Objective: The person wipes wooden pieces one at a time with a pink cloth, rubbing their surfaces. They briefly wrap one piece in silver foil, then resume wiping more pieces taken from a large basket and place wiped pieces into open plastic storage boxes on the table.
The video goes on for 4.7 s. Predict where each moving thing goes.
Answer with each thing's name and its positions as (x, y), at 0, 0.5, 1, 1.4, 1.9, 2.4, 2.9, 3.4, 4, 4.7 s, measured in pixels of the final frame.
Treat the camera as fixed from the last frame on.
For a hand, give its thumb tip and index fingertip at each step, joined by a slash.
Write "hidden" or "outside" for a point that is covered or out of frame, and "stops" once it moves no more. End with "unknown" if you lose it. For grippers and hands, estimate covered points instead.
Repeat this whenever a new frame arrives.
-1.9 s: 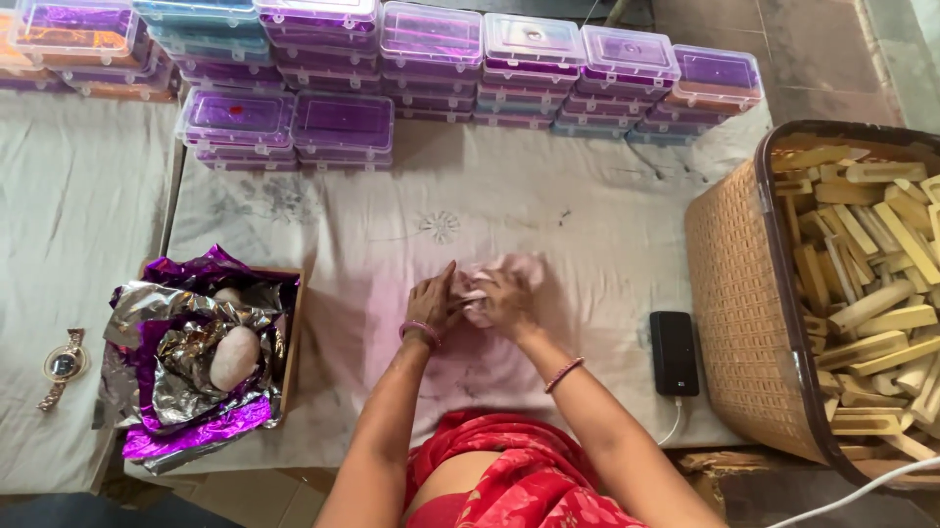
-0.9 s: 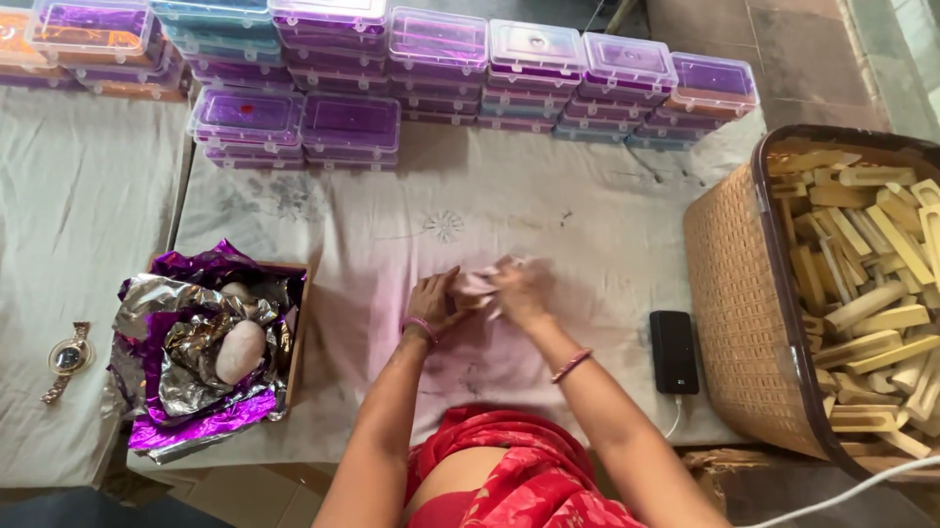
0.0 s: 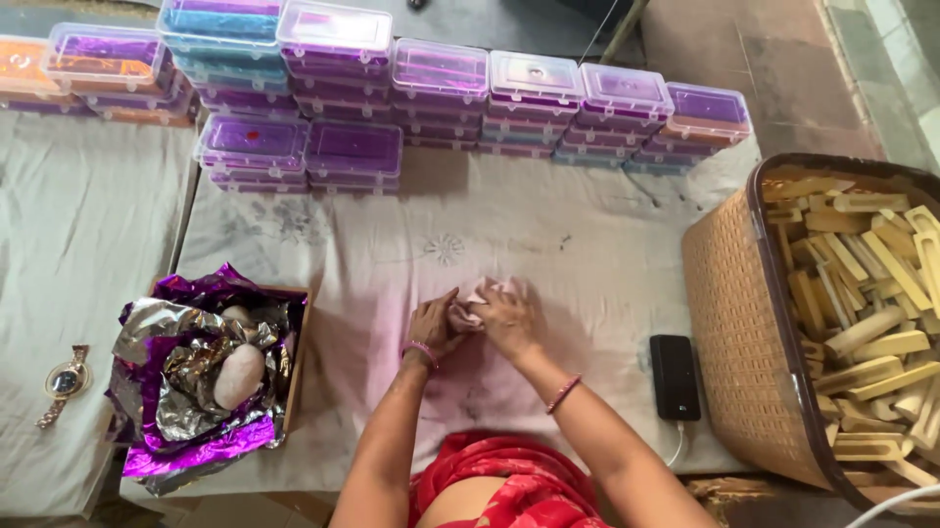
pink cloth: (482, 301) (474, 281) (496, 291) (505, 285) (489, 291) (489, 299) (492, 317) (486, 301) (483, 303) (502, 293)
slotted wooden piece: hidden (512, 311) (500, 319) (488, 326) (487, 326) (486, 327) (484, 328) (489, 308) (497, 304) (502, 337)
slotted wooden piece: hidden (512, 300) (501, 312) (491, 324) (514, 312) (535, 300) (540, 371) stops
left hand: (468, 335)/(454, 288) (460, 325)/(452, 293) (461, 332)/(453, 285) (468, 331)/(448, 281) (463, 328)/(448, 279) (450, 319)/(456, 282) (460, 315)/(443, 293) (458, 285)/(469, 268) (460, 290)/(477, 293) (469, 302)/(489, 312)
right hand: (479, 311)/(470, 305) (467, 312)/(455, 290) (474, 321)/(475, 295) (508, 304)/(504, 290) (479, 311)/(479, 290) (488, 322)/(480, 311) (486, 332)/(485, 313) (479, 312)/(483, 289) (475, 325)/(488, 293) (494, 307)/(503, 290)

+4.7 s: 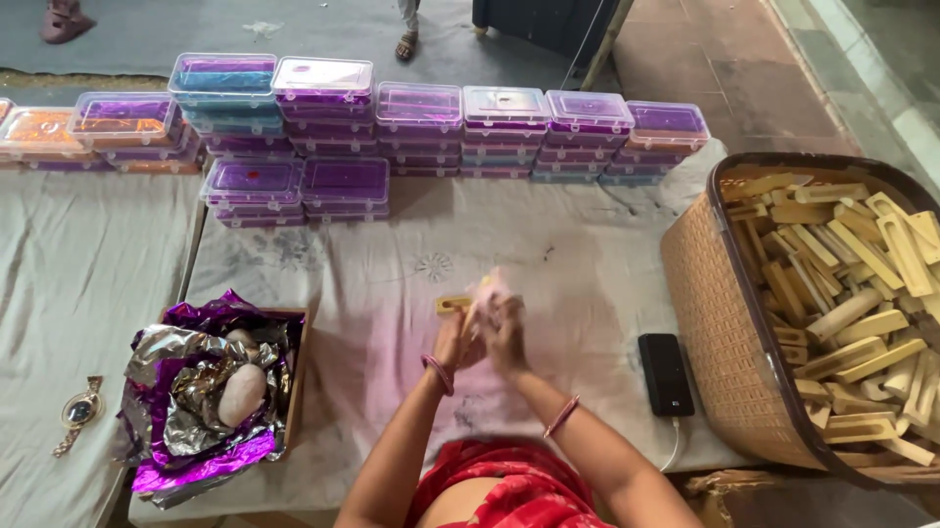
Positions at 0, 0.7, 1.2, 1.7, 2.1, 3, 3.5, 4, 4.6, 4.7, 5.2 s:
pink cloth: (489, 293) (520, 268) (485, 279) (453, 304) (485, 263) (522, 281) (458, 297) (436, 336) (511, 260) (490, 280) (445, 316)
slotted wooden piece: (473, 312) (486, 331) (471, 331) (472, 350) (472, 350) (492, 322) (480, 306) (466, 290) (488, 311) (478, 324) (488, 305)
slotted wooden piece: (457, 304) (457, 304) (457, 304) (420, 290) (467, 311) (484, 306) (478, 274) (456, 285) (479, 304) (471, 317) (478, 293)
left hand: (461, 307)/(481, 317) (478, 322)/(492, 339) (471, 330)/(480, 331) (432, 306)/(444, 301) (463, 317)/(475, 309) (481, 338)/(478, 309) (480, 314)/(487, 299) (445, 308)/(453, 292) (482, 329)/(481, 298) (476, 336)/(471, 311) (449, 329)/(437, 290)
right hand: (482, 307)/(490, 291) (507, 292)/(518, 283) (492, 302)/(488, 285) (463, 323)/(466, 308) (477, 288)/(484, 273) (520, 286)/(522, 281) (472, 323)/(476, 296) (458, 349)/(454, 333) (519, 280)/(525, 260) (502, 301)/(500, 284) (466, 337)/(453, 324)

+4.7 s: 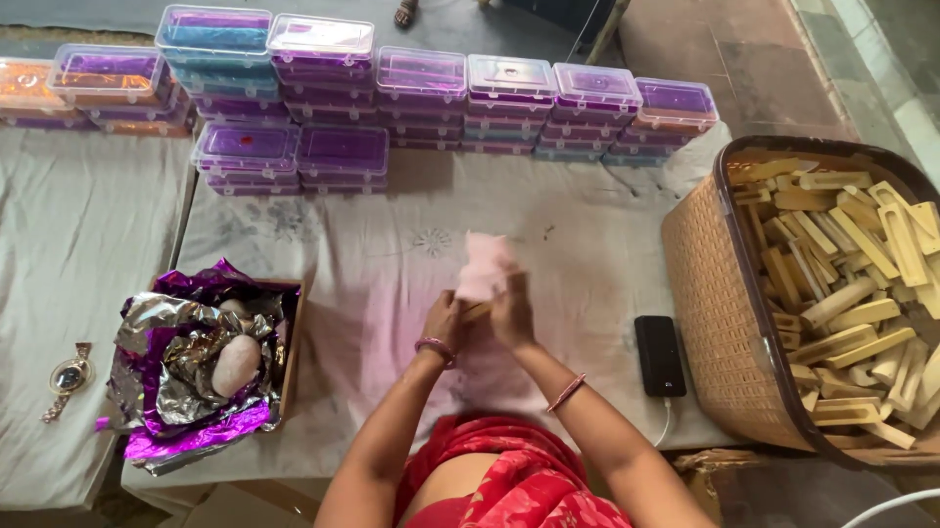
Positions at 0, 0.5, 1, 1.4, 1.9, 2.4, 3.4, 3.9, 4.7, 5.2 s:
pink cloth: (486, 265) (439, 301) (453, 292) (492, 284) (461, 293) (458, 295) (480, 282) (501, 271) (468, 294) (476, 283)
slotted wooden piece: (477, 312) (487, 293) (494, 288) (456, 297) (443, 309) (497, 295) (470, 320) (470, 307) (463, 311) (459, 313)
slotted wooden piece: (474, 308) (489, 291) (495, 289) (463, 302) (446, 311) (495, 292) (463, 321) (466, 314) (461, 319) (458, 323)
left hand: (470, 321)/(465, 297) (442, 314)/(431, 275) (440, 321)/(424, 275) (447, 323)/(426, 277) (440, 329)/(425, 280) (434, 322)/(425, 279) (461, 310)/(474, 314) stops
right hand: (497, 287)/(496, 270) (460, 322)/(447, 310) (471, 307)/(462, 299) (502, 294)/(490, 288) (479, 314)/(456, 298) (453, 321)/(440, 311) (486, 296)/(483, 272) (496, 294)/(479, 277) (446, 349)/(452, 304) (482, 288)/(480, 286)

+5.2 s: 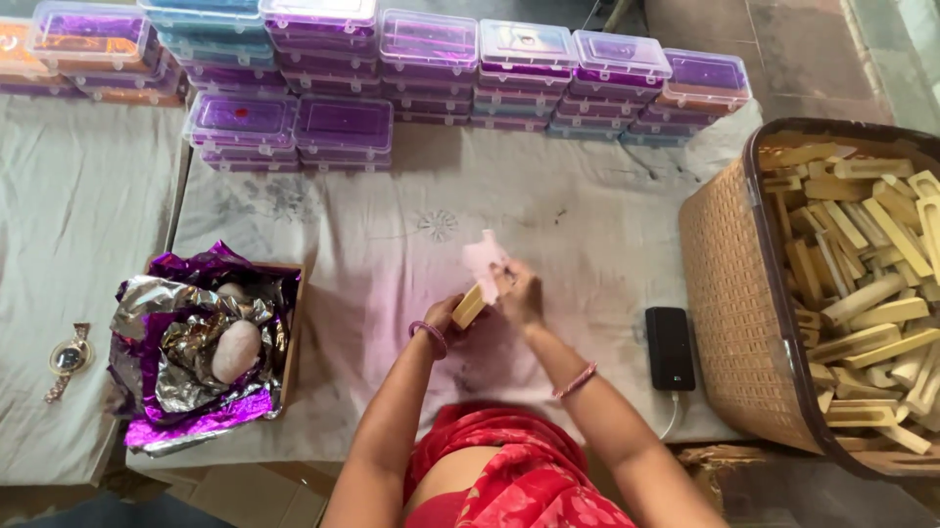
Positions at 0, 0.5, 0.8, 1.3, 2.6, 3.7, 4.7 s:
pink cloth: (486, 264) (499, 246) (466, 288) (462, 280) (477, 276) (466, 274) (512, 280)
slotted wooden piece: (472, 308) (475, 304) (503, 274) (509, 272) (516, 284) (516, 287) (495, 301)
slotted wooden piece: (466, 304) (469, 301) (497, 268) (504, 266) (514, 277) (514, 278) (495, 295)
left hand: (463, 292)/(476, 296) (462, 291)/(479, 302) (465, 286)/(481, 285) (463, 292)/(479, 300) (460, 313)/(445, 277) (463, 317)/(456, 300) (487, 311)/(479, 287)
right hand: (492, 270)/(490, 267) (487, 269)/(498, 237) (456, 316)/(450, 287) (466, 294)/(459, 280) (468, 307)/(454, 289) (472, 301)/(455, 281) (518, 301)/(514, 279)

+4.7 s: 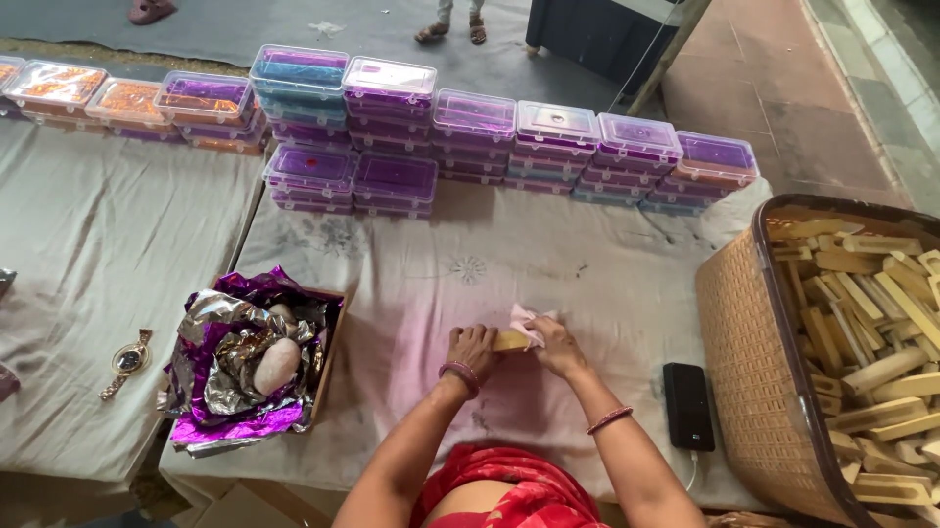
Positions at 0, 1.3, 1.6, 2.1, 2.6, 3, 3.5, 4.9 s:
pink cloth: (526, 323) (535, 274) (486, 319) (542, 286) (551, 266) (507, 298) (511, 299) (497, 313)
slotted wooden piece: (510, 343) (512, 339) (467, 294) (519, 344) (507, 350) (521, 277) (495, 284) (544, 302)
slotted wooden piece: (510, 337) (511, 314) (459, 294) (513, 341) (502, 349) (512, 274) (492, 283) (537, 296)
left hand: (501, 352)/(495, 328) (508, 321)/(521, 315) (469, 299)/(470, 291) (514, 347)/(520, 323) (507, 323)/(520, 314) (506, 302)/(527, 291) (496, 306)/(495, 290) (501, 337)/(513, 327)
right hand: (531, 344)/(528, 322) (516, 301)/(531, 274) (485, 335)/(497, 307) (540, 294)/(538, 283) (527, 293)/(548, 267) (494, 325)/(511, 295) (499, 322)/(503, 309) (495, 326)/(495, 309)

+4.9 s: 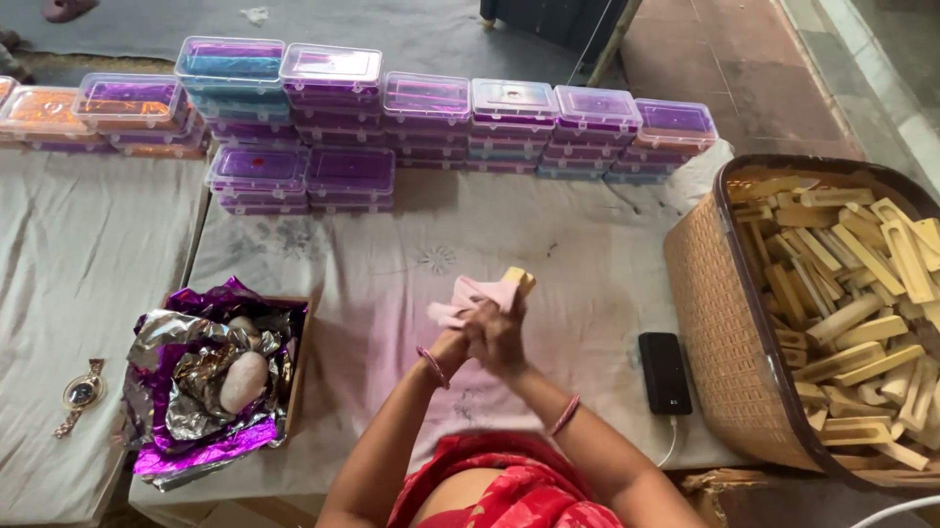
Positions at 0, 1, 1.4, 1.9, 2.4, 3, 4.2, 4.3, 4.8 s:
pink cloth: (473, 299) (482, 290) (504, 300) (461, 310) (521, 295) (544, 299) (468, 315) (487, 305) (478, 313)
slotted wooden piece: (521, 283) (494, 318) (484, 331) (523, 328) (493, 332) (504, 330) (508, 306) (476, 347) (507, 300)
slotted wooden piece: (514, 277) (491, 312) (482, 324) (523, 319) (491, 326) (504, 323) (502, 302) (471, 342) (503, 296)
left hand: (480, 321)/(491, 310) (465, 348)/(460, 324) (463, 345)/(463, 319) (466, 346)/(464, 328) (475, 346)/(470, 319) (471, 348)/(467, 321) (473, 322)/(489, 325) stops
right hand: (472, 313)/(471, 295) (489, 307)/(490, 298) (505, 332)/(503, 302) (474, 338)/(472, 312) (523, 324)/(520, 304) (538, 324)/(538, 307) (486, 337)/(480, 308) (486, 329)/(494, 292) (475, 336)/(479, 296)

